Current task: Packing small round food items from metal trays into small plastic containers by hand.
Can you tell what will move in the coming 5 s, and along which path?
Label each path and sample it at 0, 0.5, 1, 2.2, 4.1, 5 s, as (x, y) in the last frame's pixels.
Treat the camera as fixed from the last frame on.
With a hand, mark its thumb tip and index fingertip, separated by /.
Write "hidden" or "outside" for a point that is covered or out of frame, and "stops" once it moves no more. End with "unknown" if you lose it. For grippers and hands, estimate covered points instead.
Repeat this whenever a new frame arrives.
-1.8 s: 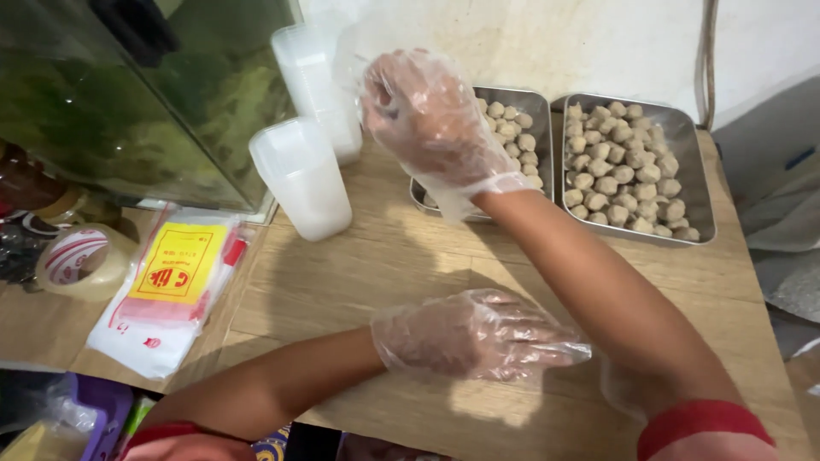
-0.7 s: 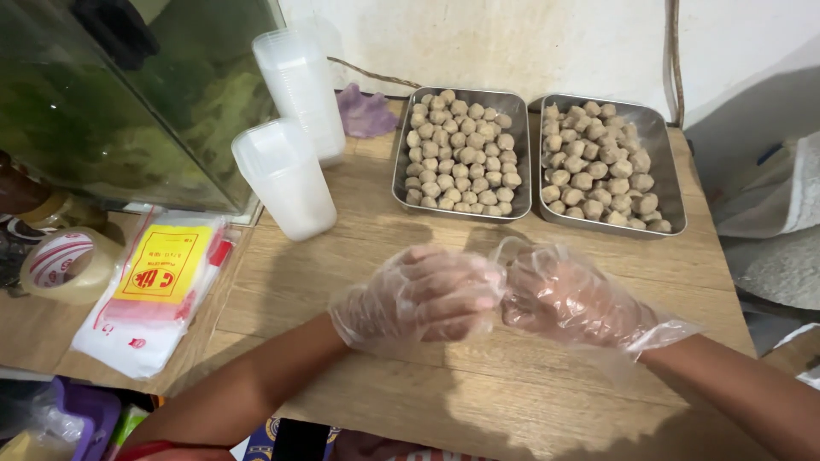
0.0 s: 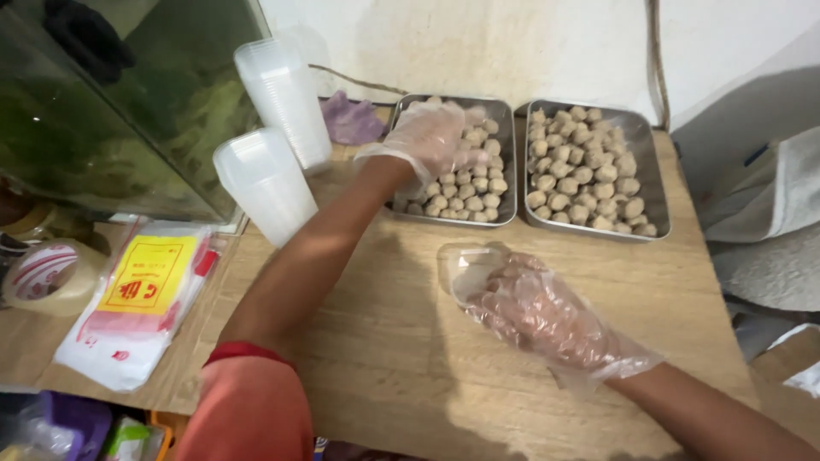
handful of small meatballs: hidden hidden (449, 180) (468, 278) (462, 277) (475, 289)
left hand: (486, 172)/(477, 132) (475, 184)/(463, 154) (445, 183)/(459, 172) (461, 267)/(491, 261) (476, 205)/(483, 183) (484, 295)/(467, 291)
right hand: (500, 262)/(459, 266) (519, 245)/(467, 260) (516, 238)/(460, 266) (508, 272)/(471, 283) (489, 301)/(482, 296) (470, 300)/(477, 290)

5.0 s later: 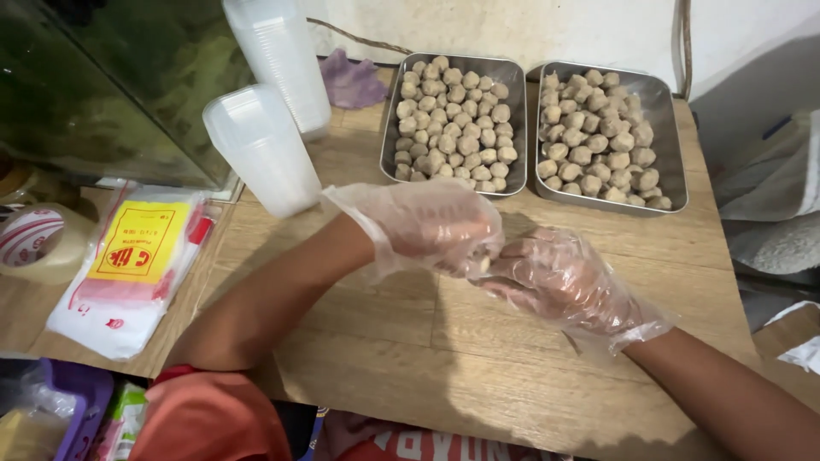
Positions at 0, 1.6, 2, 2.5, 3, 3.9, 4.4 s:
small clear plastic container: (484, 260) (466, 247) (463, 253) (466, 253) (479, 261) stops
clear plastic lid: hidden (237, 116) (234, 111) (230, 91) (477, 178) (480, 253) (477, 260)
handful of small meatballs: (482, 262) (458, 247) (455, 259) hidden hidden (476, 259) (475, 267)
left hand: (491, 268)/(473, 264) (257, 174)/(238, 77) (260, 166)/(248, 80) (243, 156)/(245, 52) (465, 235)/(498, 134) (464, 288)/(480, 231) (472, 303)/(468, 248)
right hand: (476, 273)/(484, 263) (486, 280)/(453, 258) (450, 298)/(442, 255) (461, 272)/(441, 246) (471, 292)/(453, 265) (525, 216)/(514, 201) (438, 215)/(437, 172)

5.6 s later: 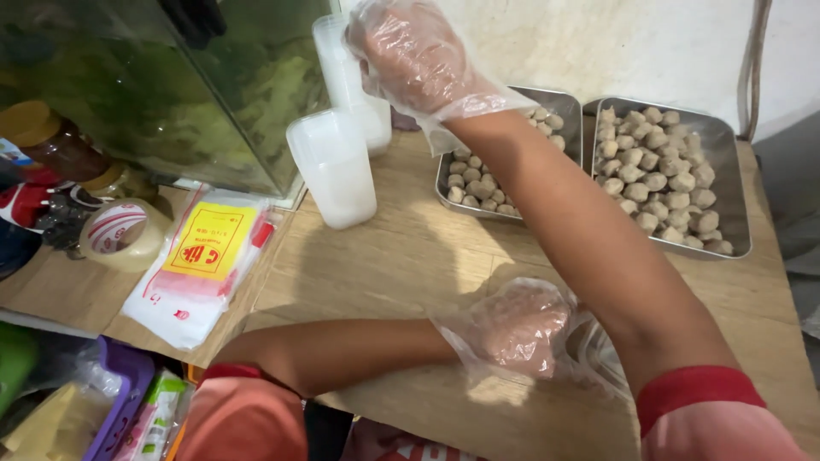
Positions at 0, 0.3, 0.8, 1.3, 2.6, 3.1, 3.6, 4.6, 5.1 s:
small clear plastic container: (600, 356) (602, 357) (626, 385) hidden hidden hidden hidden hidden hidden
clear plastic lid: (601, 352) (603, 353) (626, 381) hidden hidden hidden hidden hidden hidden
small clear plastic container: (342, 41) (339, 44) (363, 46) (453, 113) (529, 278) (519, 284) (522, 282) (516, 278) (523, 283)
left hand: (551, 350)/(564, 310) (552, 342)/(571, 314) (593, 392)/(615, 362) (589, 406)/(628, 379) (545, 118)/(503, 38) (530, 105)/(493, 114) (520, 134)/(506, 115) (530, 184)/(543, 177) (554, 290)/(536, 274)
right hand: (351, 30)/(367, 68) (359, 41)/(350, 23) (381, 71)/(383, 65) (452, 124)/(467, 137) (587, 275)/(524, 270) (568, 281)/(523, 284) (548, 296)/(519, 292) (553, 275)/(516, 267) (559, 293)/(525, 279)

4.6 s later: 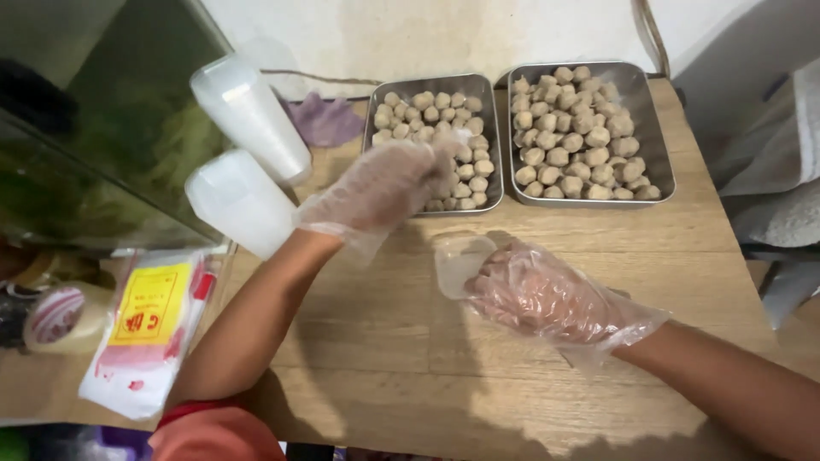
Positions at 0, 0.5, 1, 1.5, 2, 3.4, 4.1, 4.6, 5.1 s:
handful of small meatballs: hidden (475, 258) (466, 257) (463, 267) (463, 268) (464, 267) (463, 272) stops
left hand: (447, 173)/(460, 162) (487, 272)/(468, 261) (451, 192)/(453, 185) (449, 171)/(441, 170) (458, 164)/(450, 167) (434, 171)/(436, 178) (463, 251)/(462, 243) (476, 236)/(457, 229) (458, 196)/(450, 183)
right hand: (497, 254)/(462, 254) (506, 271)/(473, 264) (508, 253)/(478, 262) (504, 252)/(474, 261) (502, 254)/(472, 263) stops

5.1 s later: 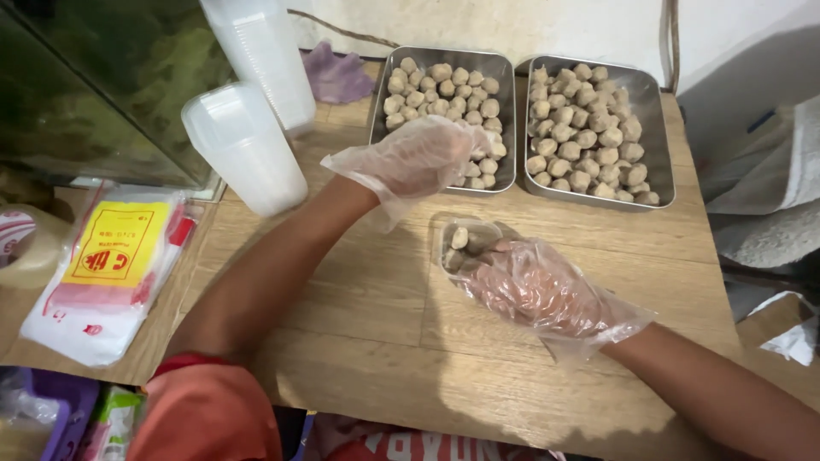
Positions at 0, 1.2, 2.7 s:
clear plastic lid: (223, 113) (223, 113) (283, 126)
small round meatball: (460, 237) (438, 243) (448, 242)
left hand: (460, 178)/(453, 163) (413, 212)/(459, 144) (297, 198)/(326, 76)
right hand: (498, 245)/(462, 251) (460, 269)/(455, 246) (466, 282)/(456, 253)

